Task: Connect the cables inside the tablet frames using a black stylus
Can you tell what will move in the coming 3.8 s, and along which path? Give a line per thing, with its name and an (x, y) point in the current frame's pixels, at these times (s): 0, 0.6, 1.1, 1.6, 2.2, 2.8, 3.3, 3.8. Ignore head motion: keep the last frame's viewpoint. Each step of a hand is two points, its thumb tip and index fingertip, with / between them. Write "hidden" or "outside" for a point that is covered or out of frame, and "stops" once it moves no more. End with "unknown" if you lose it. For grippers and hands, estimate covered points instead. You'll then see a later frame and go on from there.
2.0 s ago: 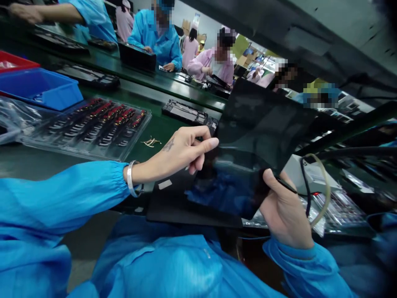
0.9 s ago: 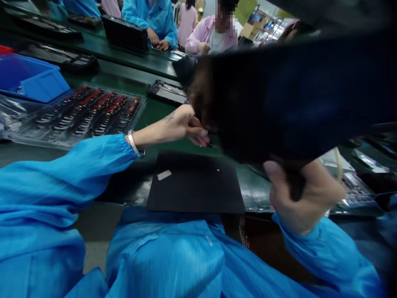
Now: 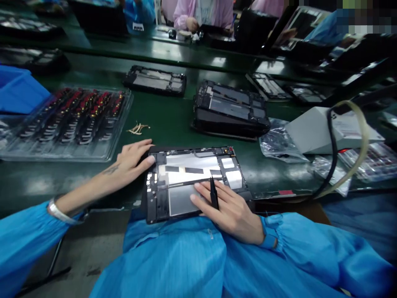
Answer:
black tablet frame: (194, 182) (215, 52) (226, 65) (237, 79) stops
black stylus tweezers: (213, 193) (316, 163) (350, 190) (303, 157) (306, 155) (354, 175) outside outside
left hand: (153, 159)/(153, 146) (195, 26)/(174, 11) unknown
right hand: (202, 211)/(194, 200) (322, 185)/(317, 149) (328, 181)/(336, 173) (294, 154)/(288, 152) (299, 152)/(290, 151) (343, 170)/(333, 165) outside outside

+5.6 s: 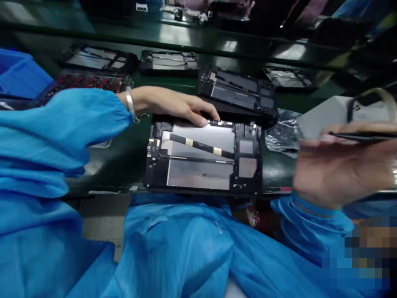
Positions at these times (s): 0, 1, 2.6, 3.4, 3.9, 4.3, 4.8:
black tablet frame: (203, 157) (188, 157) (196, 165) stops
black stylus tweezers: (363, 137) (219, 116) (236, 115) (236, 112) (212, 106) (199, 117) (208, 112)
thin black flex cable: hidden hidden hidden hidden (112, 85) (128, 84) (196, 124)
left hand: (208, 128)/(219, 126) (192, 133)/(199, 136) (114, 79)/(117, 79) (112, 77)/(117, 81) (109, 81)/(116, 82) (127, 66)/(131, 67) (194, 144)/(199, 140)
right hand: outside/(356, 129) (207, 118)/(205, 124) (218, 117)/(217, 118) (218, 113)/(215, 118) (200, 111)/(194, 116) (187, 116)/(184, 127) (192, 114)/(190, 122)

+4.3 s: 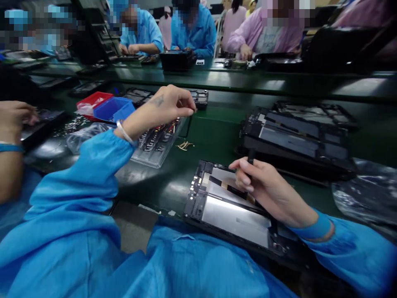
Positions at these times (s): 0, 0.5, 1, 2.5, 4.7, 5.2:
black stylus tweezers: (250, 161) (262, 159) (257, 163) (253, 165) hidden (280, 170)
thin black flex cable: (189, 124) (245, 168) (245, 172) (236, 153) hidden (226, 189)
left hand: (192, 113)/(193, 113) (242, 188)/(247, 183) (245, 174)/(241, 165) (183, 141)/(186, 145) (154, 214)/(159, 211) (172, 212)/(178, 204)
right hand: (238, 159)/(231, 167) (245, 160)/(239, 164) (239, 166)/(236, 170) (234, 170)/(233, 170) unknown

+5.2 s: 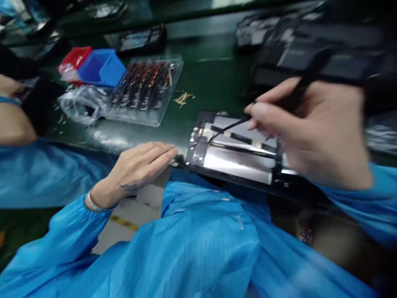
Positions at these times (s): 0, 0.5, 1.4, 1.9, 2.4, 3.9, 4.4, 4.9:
black stylus tweezers: (305, 81) (312, 78) (300, 114) (299, 119) (295, 120) (310, 110) (292, 123) (290, 123)
thin black flex cable: (228, 127) (263, 79) (260, 117) (264, 122) (264, 123) (268, 117) (265, 123) (265, 123)
left hand: (174, 159)/(180, 152) (248, 96)/(240, 104) (219, 98)/(226, 92) (239, 120)/(245, 117) (237, 127)/(246, 124) (238, 123)/(249, 122) (236, 123)/(251, 121) (235, 123)/(252, 121)
right hand: (252, 109)/(254, 111) (266, 84)/(257, 96) (282, 114)/(281, 120) (282, 120)/(283, 129) (281, 122)/(280, 129) (286, 114)/(289, 124) (282, 124)/(284, 128) (282, 125)/(284, 129)

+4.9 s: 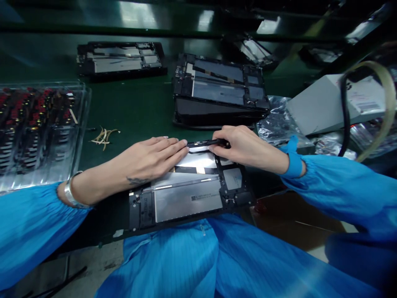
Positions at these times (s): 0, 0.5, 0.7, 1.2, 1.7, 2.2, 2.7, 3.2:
black tablet frame: (190, 187) (190, 187) (188, 186) (187, 180) (210, 161) (243, 134) (224, 152) (184, 170)
black stylus tweezers: (216, 143) (219, 137) (255, 260) (202, 226) (258, 206) (327, 181) (288, 164) (261, 234)
thin black flex cable: (198, 149) (204, 145) (206, 148) (208, 148) hidden hidden hidden hidden
left hand: (172, 161)/(187, 151) (188, 155)/(204, 148) (192, 145)/(199, 141) (197, 141)/(193, 139) (195, 137)/(179, 143) (176, 135)/(154, 161) (171, 127)/(157, 154) (176, 137)/(171, 116)
right hand: (211, 147)/(214, 148) (215, 142)/(216, 140) (269, 256)/(195, 230) (189, 242)/(168, 240) unknown

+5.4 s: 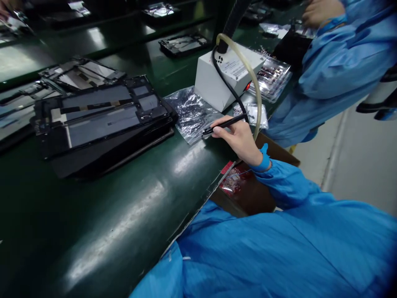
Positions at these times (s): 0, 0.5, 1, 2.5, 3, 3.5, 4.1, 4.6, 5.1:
black tablet frame: (82, 74) (82, 74) hidden hidden hidden (111, 258) (134, 238) (135, 244) (133, 244)
black stylus tweezers: (226, 124) (224, 127) (395, 179) (235, 154) (230, 151) (178, 167) (87, 196) stops
right hand: (213, 128)/(210, 127) (211, 132)/(209, 130) (366, 160)/(369, 154) (216, 157)/(212, 152) (214, 153)/(211, 149) unknown

